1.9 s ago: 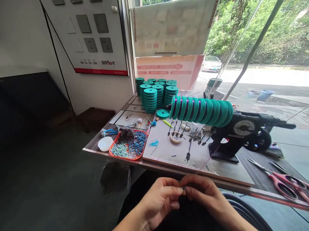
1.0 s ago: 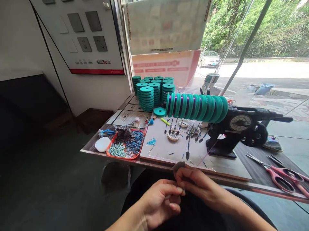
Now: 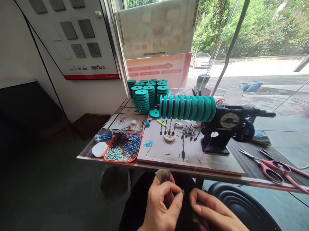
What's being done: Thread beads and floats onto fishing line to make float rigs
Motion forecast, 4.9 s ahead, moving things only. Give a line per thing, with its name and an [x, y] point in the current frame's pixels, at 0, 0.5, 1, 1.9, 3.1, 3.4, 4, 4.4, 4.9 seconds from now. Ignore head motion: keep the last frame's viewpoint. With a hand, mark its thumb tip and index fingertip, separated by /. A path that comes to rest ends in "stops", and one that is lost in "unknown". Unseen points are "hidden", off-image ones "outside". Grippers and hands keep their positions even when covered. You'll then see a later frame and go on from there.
fishing line rig with small beads and swivel: [184, 191] [183, 187] [161, 168] [174, 181] [170, 173] [172, 180] [158, 169] [172, 181] [178, 189]
left hand: [181, 194]/[183, 198] [183, 187]/[184, 191] [166, 178]/[170, 173] [176, 184]/[172, 182] [172, 179]/[169, 179] [173, 182]/[170, 182] [167, 177]/[173, 178] [173, 186]/[169, 182] [179, 189]/[175, 190]
right hand: [192, 205]/[194, 210] [199, 204]/[192, 210] [159, 163]/[161, 166] [186, 199]/[169, 197] [174, 173]/[167, 176] [180, 198]/[169, 195] [152, 164]/[158, 167] [183, 198]/[171, 196] [178, 193]/[183, 200]

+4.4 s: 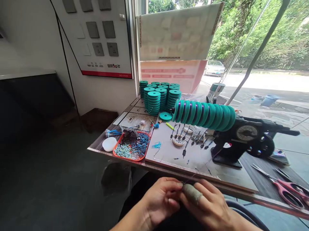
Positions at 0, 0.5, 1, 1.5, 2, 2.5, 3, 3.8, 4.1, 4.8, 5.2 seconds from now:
fishing line rig with small beads and swivel: [183, 185] [188, 193] [196, 199] [197, 198] [174, 167] [184, 181] [189, 188] [200, 200] [201, 204] [204, 203] [205, 202]
left hand: [184, 189]/[179, 185] [190, 194]/[185, 194] [197, 199]/[196, 204] [196, 201]/[195, 204] [176, 180]/[185, 177] [185, 183]/[183, 185] [190, 192]/[184, 187] [201, 199]/[197, 204] [202, 202]/[197, 205] [207, 207]/[204, 207] [206, 207]/[203, 206]
right hand: [195, 203]/[181, 200] [188, 198]/[191, 206] unknown

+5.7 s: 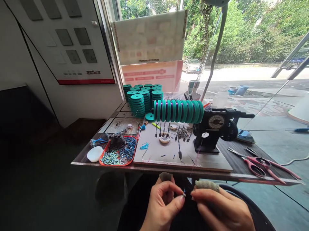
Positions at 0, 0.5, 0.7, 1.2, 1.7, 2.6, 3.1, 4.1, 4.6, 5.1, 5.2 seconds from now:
fishing line rig with small beads and swivel: [184, 193] [185, 193] [184, 193] [185, 194] [183, 192] [182, 194] [182, 190] [182, 193] [180, 193] [178, 190] [179, 188]
left hand: [186, 197]/[184, 197] [185, 196]/[185, 199] [186, 195]/[184, 198] [185, 196]/[184, 197] [185, 194]/[184, 198] [185, 199]/[182, 196] [185, 193]/[183, 197] [178, 203]/[182, 196] [176, 202]/[180, 195] [183, 193]/[179, 192] [182, 192]/[177, 190]
right hand: [199, 199]/[192, 199] [189, 186]/[187, 169] [201, 182]/[199, 165] [193, 201]/[189, 199] [198, 195]/[187, 189] [197, 198]/[184, 191] [193, 202]/[180, 194] [185, 188]/[185, 195] [180, 188]/[181, 196] [179, 188]/[179, 196] [183, 189]/[181, 191]

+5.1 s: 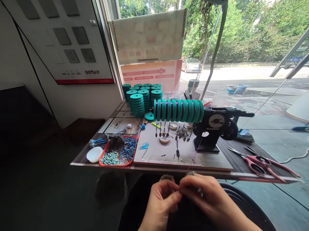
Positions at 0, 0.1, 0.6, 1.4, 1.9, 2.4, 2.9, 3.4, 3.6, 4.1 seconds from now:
fishing line rig with small beads and swivel: [179, 190] [179, 188] [180, 189] [190, 183] [184, 189] [156, 180] [143, 160] [165, 184] stops
left hand: [184, 193]/[180, 192] [183, 192]/[178, 190] [184, 191]/[177, 189] [186, 184]/[188, 190] [186, 184]/[183, 191] [151, 178]/[148, 185] [146, 157]/[141, 163] [157, 179]/[161, 181] stops
right hand: [180, 188]/[180, 196] [184, 189]/[182, 190] [179, 195]/[174, 199] [197, 173]/[193, 180] [183, 197]/[180, 203] [175, 184]/[170, 183] [150, 165]/[142, 165] [181, 178]/[178, 179] [180, 177]/[178, 176] [178, 179]/[176, 178]

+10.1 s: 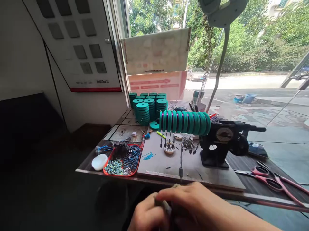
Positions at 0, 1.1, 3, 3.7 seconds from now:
fishing line rig with small beads and swivel: [170, 204] [171, 174] hidden [176, 178]
left hand: outside [170, 181]/[175, 180] unknown
right hand: [176, 217]/[154, 198] [185, 179]/[158, 145] [172, 215]/[156, 201] [171, 167]/[165, 160]

